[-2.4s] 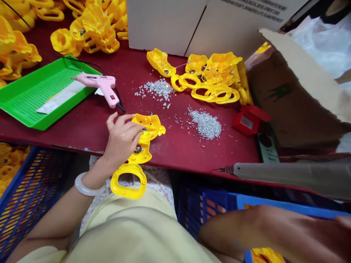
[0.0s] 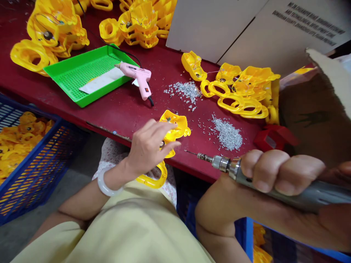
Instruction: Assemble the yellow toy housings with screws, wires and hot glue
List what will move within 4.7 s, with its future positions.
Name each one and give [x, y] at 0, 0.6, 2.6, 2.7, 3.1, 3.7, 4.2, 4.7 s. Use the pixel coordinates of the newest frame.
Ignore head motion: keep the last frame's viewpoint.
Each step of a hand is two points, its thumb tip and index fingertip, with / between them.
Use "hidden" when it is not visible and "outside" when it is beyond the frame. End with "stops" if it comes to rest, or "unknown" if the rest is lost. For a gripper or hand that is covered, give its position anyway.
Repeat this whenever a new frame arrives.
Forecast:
yellow toy housing with ring handle: [168, 143] [163, 147] [166, 148] [167, 148] [164, 148] [176, 142] [181, 145] [180, 143]
gray electric screwdriver: [285, 186] [272, 144] hidden [285, 87] [317, 172] [299, 215] stops
left hand: [180, 143]/[178, 128] [169, 123]/[169, 125] [176, 127]/[173, 136] [175, 126]/[172, 136] [169, 121]/[166, 125] [151, 126]/[157, 116] [154, 137]/[159, 128] [172, 140]/[173, 135]
right hand: [342, 204]/outside [299, 146]/[312, 131] unknown

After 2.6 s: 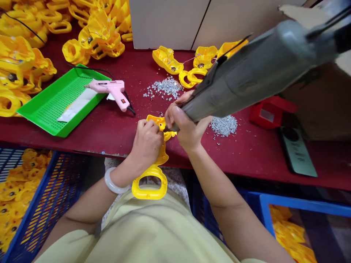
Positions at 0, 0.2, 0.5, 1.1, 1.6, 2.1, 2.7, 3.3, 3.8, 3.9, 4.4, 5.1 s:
yellow toy housing with ring handle: [159, 155] [160, 155] [157, 156] [166, 147] [171, 149] [168, 148] [171, 152] [169, 150] [168, 150] [168, 149] stops
gray electric screwdriver: hidden [237, 79] [296, 164] [290, 217] stops
left hand: [161, 132]/[161, 142] [161, 131]/[161, 141] [153, 129]/[152, 133] [135, 140]/[139, 128] [142, 150]/[145, 139] [158, 149]/[159, 143] [163, 146]/[165, 143] [155, 142]/[160, 142] [166, 159]/[164, 156] [169, 161]/[166, 156] [166, 156]/[165, 157] [167, 162]/[162, 156]

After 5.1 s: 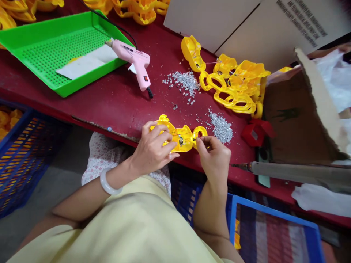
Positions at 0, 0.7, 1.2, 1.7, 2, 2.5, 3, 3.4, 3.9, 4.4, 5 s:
left hand: [179, 152]/[175, 146] [177, 151]/[170, 153] [177, 150]/[171, 151] [177, 151]/[171, 153] [177, 151]/[169, 153] [177, 151]/[171, 153] [178, 151]/[172, 152] [177, 151]/[172, 153] [178, 150]/[177, 148] [179, 150]/[179, 146] [176, 152]/[181, 146]
right hand: [197, 140]/[198, 142] [192, 139]/[194, 142] [191, 137]/[191, 136] [200, 147]/[193, 142] [199, 148]/[192, 142] [197, 147]/[192, 141] [193, 151]/[189, 146] [182, 151]/[180, 147] [187, 148]/[186, 148] [189, 147]/[187, 143] [185, 151]/[184, 147]

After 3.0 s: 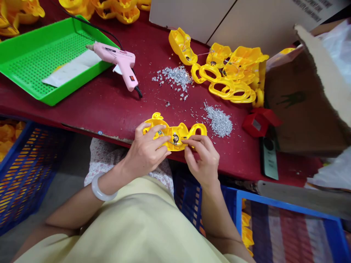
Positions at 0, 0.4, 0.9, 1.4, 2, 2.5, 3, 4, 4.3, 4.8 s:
yellow toy housing with ring handle: [174, 137] [174, 136] [175, 136] [174, 136] [175, 136] [172, 136] [178, 123] [140, 130] [140, 126] [138, 125]
left hand: [170, 150]/[165, 151] [169, 150]/[164, 152] [170, 148]/[169, 147] [171, 148]/[171, 144] [168, 151]/[173, 144] [157, 119]/[157, 112] [153, 144]/[148, 137] [165, 135]/[162, 134] [172, 134]/[171, 134] [168, 132]/[169, 133]
right hand: [187, 148]/[181, 143] [175, 149]/[173, 146] [180, 146]/[178, 146] [182, 145]/[179, 141] [178, 149]/[177, 145] [185, 155]/[182, 151] [178, 156]/[180, 142] [172, 127]/[171, 127] [180, 135]/[178, 131] [175, 135]/[174, 128]

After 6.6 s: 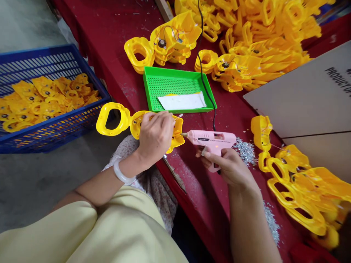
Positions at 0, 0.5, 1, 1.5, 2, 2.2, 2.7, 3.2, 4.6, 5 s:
yellow toy housing with ring handle: [139, 125] [139, 125] [139, 125] [139, 125] [159, 136] [158, 137] [160, 137] [160, 137] [162, 137] [164, 136]
pink hot glue gun: [214, 142] [215, 142] [216, 141] [221, 148] [213, 112] [213, 120] stops
left hand: [174, 122]/[174, 125] [174, 122]/[174, 125] [173, 121]/[174, 122] [174, 121]/[174, 123] [191, 148]/[191, 150] [193, 149]/[190, 151] [198, 154]/[193, 155] [196, 154]/[192, 156] [195, 155]/[193, 156] [193, 164]/[195, 161]
right hand: [203, 152]/[199, 155] [204, 153]/[201, 157] [204, 153]/[202, 159] [212, 162]/[206, 163] [212, 114]/[203, 124] [228, 126]/[222, 129] [206, 156]/[205, 154] [202, 161]/[200, 160] [201, 158]/[200, 156] [201, 160]/[197, 151]

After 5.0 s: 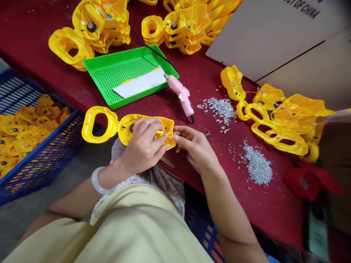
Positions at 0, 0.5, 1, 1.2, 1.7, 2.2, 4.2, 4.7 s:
yellow toy housing with ring handle: [131, 129] [131, 130] [129, 128] [128, 127] [139, 132] [135, 130] hidden hidden
left hand: [167, 144]/[169, 140] [170, 150]/[170, 140] [160, 137]/[164, 125] [161, 127]/[161, 124] [148, 133]/[146, 116] [122, 147]/[114, 114] unknown
right hand: [172, 137]/[171, 130] [172, 138]/[169, 131] [171, 135]/[170, 128] [171, 135]/[170, 128] [170, 135]/[170, 128] [170, 135]/[170, 128] [215, 127]/[210, 121] [278, 128]/[287, 130]

